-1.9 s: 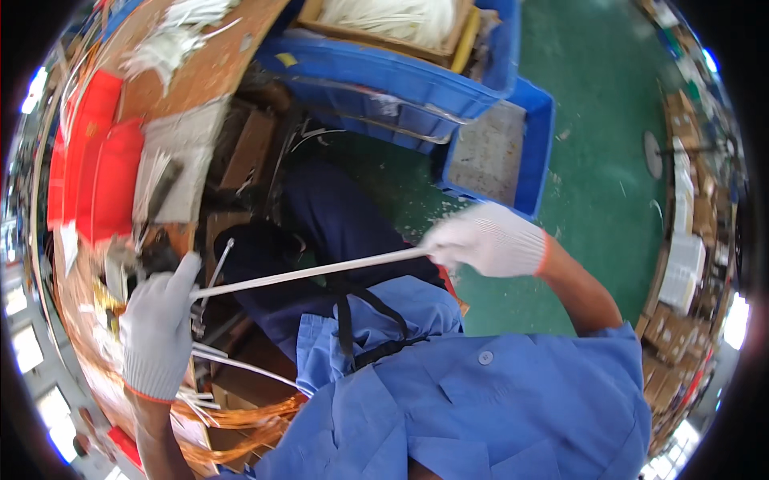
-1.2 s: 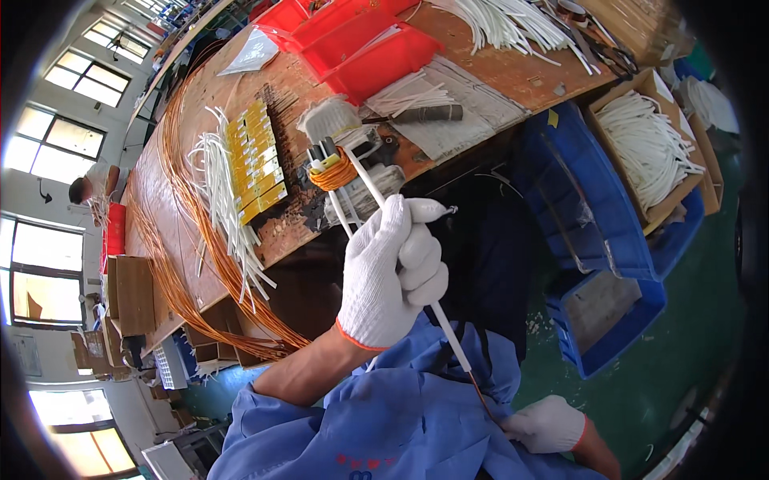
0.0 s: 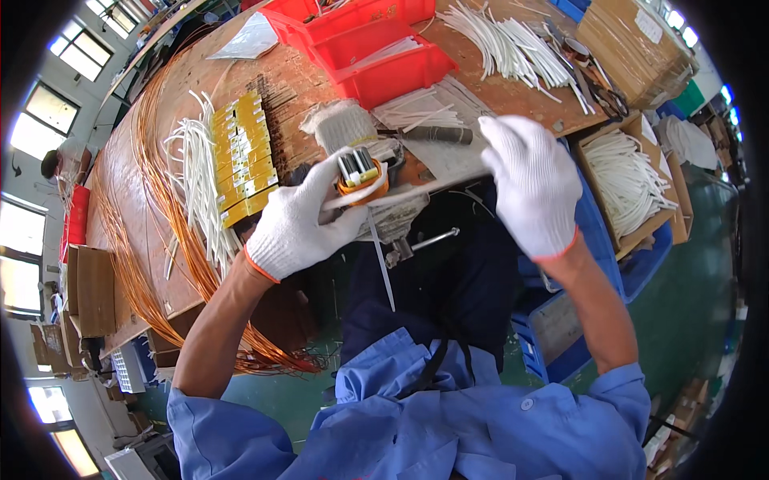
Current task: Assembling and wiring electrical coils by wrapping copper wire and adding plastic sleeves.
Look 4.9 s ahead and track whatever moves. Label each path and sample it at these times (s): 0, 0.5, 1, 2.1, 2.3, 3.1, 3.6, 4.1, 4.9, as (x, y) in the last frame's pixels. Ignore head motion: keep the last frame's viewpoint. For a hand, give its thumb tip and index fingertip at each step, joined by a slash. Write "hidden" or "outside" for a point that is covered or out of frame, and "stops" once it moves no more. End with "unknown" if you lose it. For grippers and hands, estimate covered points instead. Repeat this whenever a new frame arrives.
copper-wound coil with yellow end plate: (359, 174) (363, 176) (365, 174) (353, 180) (367, 174) (360, 172) (358, 176) (361, 170) (261, 192)
white insulating sleeve: (408, 194) (463, 196) (501, 200) (524, 199) (483, 194) (512, 178) (449, 275) (401, 229) (400, 268)
white cable tie: (381, 258) (382, 204) (368, 185) (374, 209) (375, 214) (376, 186) (384, 261) (390, 273) (306, 321)
metal vise handle: (433, 240) hidden hidden hidden hidden hidden (429, 241) (403, 247) hidden
left hand: (355, 215)/(342, 161) (361, 218)/(346, 186) (362, 217)/(348, 187) (363, 218)/(346, 188) (365, 215)/(348, 188) (343, 207)/(336, 167) (341, 238)/(347, 247) (396, 184)/(341, 176) (281, 187)/(260, 144)
right hand: (484, 163)/(473, 139) (371, 240)/(373, 245) (360, 208)/(376, 202) (370, 147)/(364, 157) (399, 228)/(394, 240) (396, 203)/(381, 205) (437, 235)/(431, 223) (392, 255)/(426, 197) (320, 319)/(314, 209)

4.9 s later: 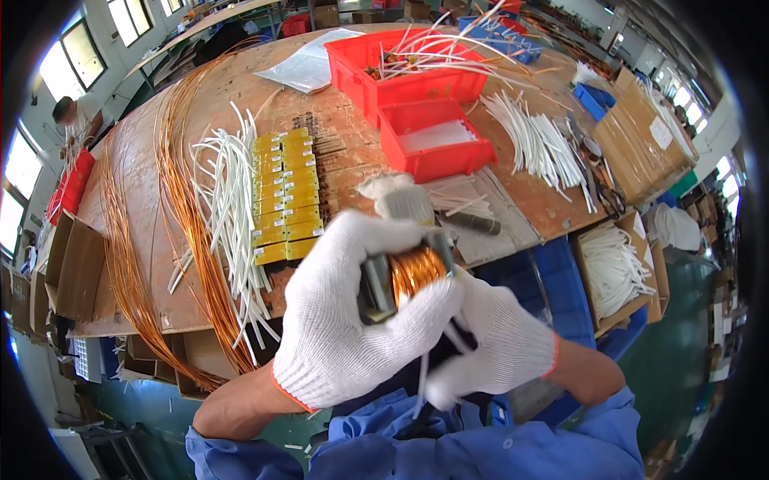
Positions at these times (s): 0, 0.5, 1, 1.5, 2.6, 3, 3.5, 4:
copper-wound coil with yellow end plate: (408, 276) (409, 37) hidden hidden hidden hidden hidden hidden
white insulating sleeve: (457, 340) (448, 27) hidden hidden hidden hidden hidden hidden
metal vise handle: hidden hidden hidden hidden (475, 308) (435, 326) (465, 324) (484, 307)
metal core with yellow end plate: (270, 253) (270, 253) (270, 253) (270, 253) (423, 241) (424, 247) (430, 250) (440, 254)
left hand: (424, 275)/(400, 227) (278, 214)/(285, 209) (215, 262)/(221, 259) (226, 274)/(218, 250) (433, 257)/(418, 205) (421, 260)/(413, 214) (425, 265)/(414, 219) (450, 271)/(442, 224)
right hand: (415, 379)/(408, 286) (435, 26)/(440, 27) (463, 53)/(457, 47) (501, 220)/(483, 198) (405, 342)/(398, 313) (418, 325)/(421, 320) (437, 353)/(449, 327) (451, 326)/(460, 297)

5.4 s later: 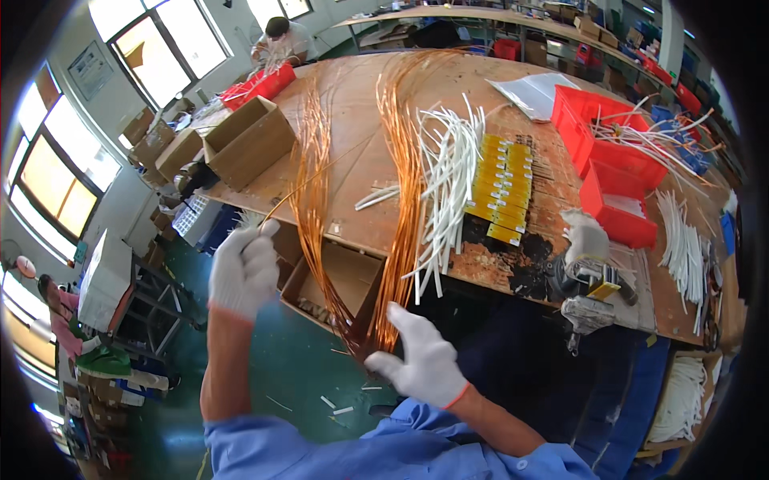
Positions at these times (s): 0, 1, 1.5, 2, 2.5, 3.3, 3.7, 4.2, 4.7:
length of copper wire: (279, 206) (508, 400) (521, 365) (471, 354) (503, 333) (548, 365) (542, 395) (582, 407) (584, 418)
white insulating sleeve: hidden hidden hidden hidden hidden (539, 279) (474, 325) (529, 344) (555, 356)
left hand: (258, 227)/(268, 225) (467, 268)/(475, 292) (517, 311)/(533, 322) (416, 210)/(432, 216) (476, 391)/(477, 377) (538, 352)/(534, 340) (515, 397)/(528, 389) (563, 378)/(554, 415) (569, 427)/(576, 409)
right hand: (372, 363)/(391, 311) (553, 446)/(560, 433) (511, 424)/(568, 393) outside (520, 365)/(515, 347) (563, 392)/(559, 372) (551, 410)/(553, 390) (583, 418)/(587, 404) (584, 429)/(595, 409)

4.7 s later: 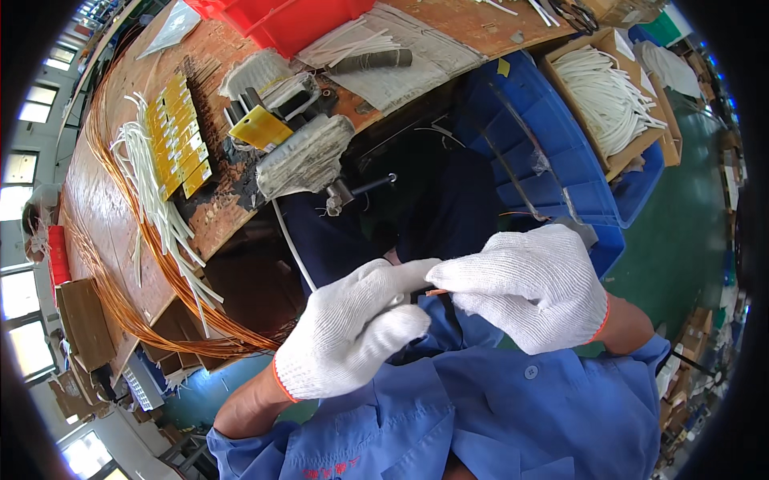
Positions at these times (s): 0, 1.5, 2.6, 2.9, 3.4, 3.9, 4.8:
length of copper wire: (437, 292) (420, 328) (413, 288) (409, 290) (456, 273) (483, 272) (173, 327)
white insulating sleeve: (300, 264) (269, 308) (279, 263) (309, 262) (319, 252) (320, 262) (267, 307)
left hand: (425, 320)/(428, 271) (405, 352)/(411, 335) (361, 295)/(359, 290) (378, 274)/(371, 273) (403, 265)/(396, 261) (444, 284)/(439, 279) (442, 296)/(429, 296)
right hand: (461, 296)/(438, 274) (434, 335)/(398, 288) (442, 300)/(435, 296) (419, 299)/(417, 296) (473, 284)/(472, 286) (487, 271)/(483, 276) (501, 255)/(488, 246)

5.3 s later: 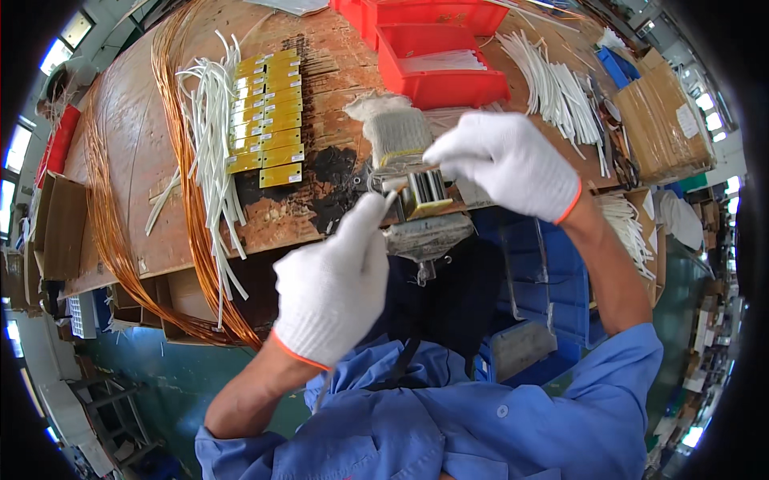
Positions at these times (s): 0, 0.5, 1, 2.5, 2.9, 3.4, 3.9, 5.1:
length of copper wire: (395, 192) (406, 207) (406, 210) (486, 211) (490, 197) hidden hidden (450, 190)
white insulating sleeve: (327, 378) (392, 315) (400, 237) (399, 319) (400, 317) (406, 302) (400, 315) hidden
white cable tie: hidden hidden hidden (462, 69) (467, 24) (453, 115) (407, 302) hidden
left hand: (376, 235)/(378, 204) (396, 238)/(391, 215) (400, 267)/(388, 212) (393, 234)/(392, 230) (408, 234)/(395, 209) (438, 244)/(395, 187) (410, 234)/(391, 201) (439, 242)/(411, 201)
right hand: (449, 169)/(440, 158) (456, 202)/(447, 190) (460, 213)/(450, 197) (473, 62)/(470, 59) (519, 47)/(521, 51) (496, 206)/(489, 188) (432, 214)/(431, 196) (368, 287)/(378, 264)

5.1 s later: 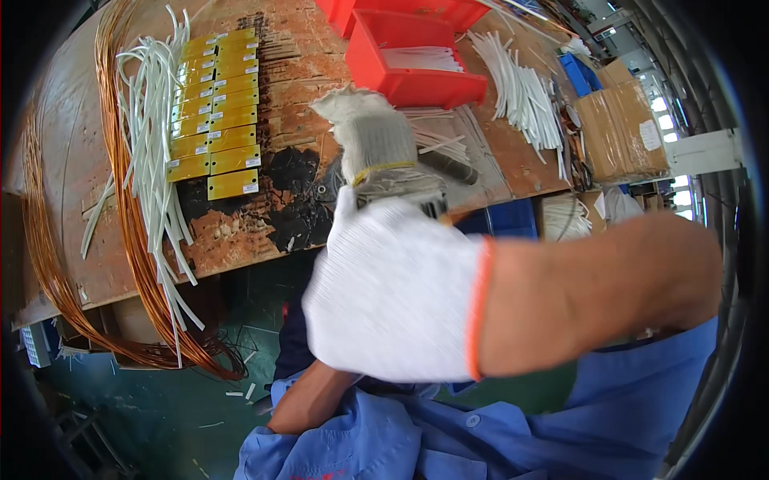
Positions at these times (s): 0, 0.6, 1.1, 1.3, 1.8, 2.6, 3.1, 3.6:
length of copper wire: (447, 218) (441, 231) (389, 226) (409, 243) (401, 244) (404, 274) (439, 260) (451, 233)
left hand: (416, 262)/(389, 219) (388, 248)/(388, 207) (399, 238)/(332, 195) (389, 243)/(387, 200) (380, 240)/(381, 210) (427, 247)/(383, 206) (446, 256)/(415, 206) (434, 248)/(396, 203)
right hand: (359, 328)/(365, 300) (449, 245)/(463, 240) (390, 195)/(381, 178) (445, 222)/(429, 218) (429, 220)/(426, 217) (405, 327)/(410, 294) (464, 316)/(457, 310) (470, 275)/(463, 253)

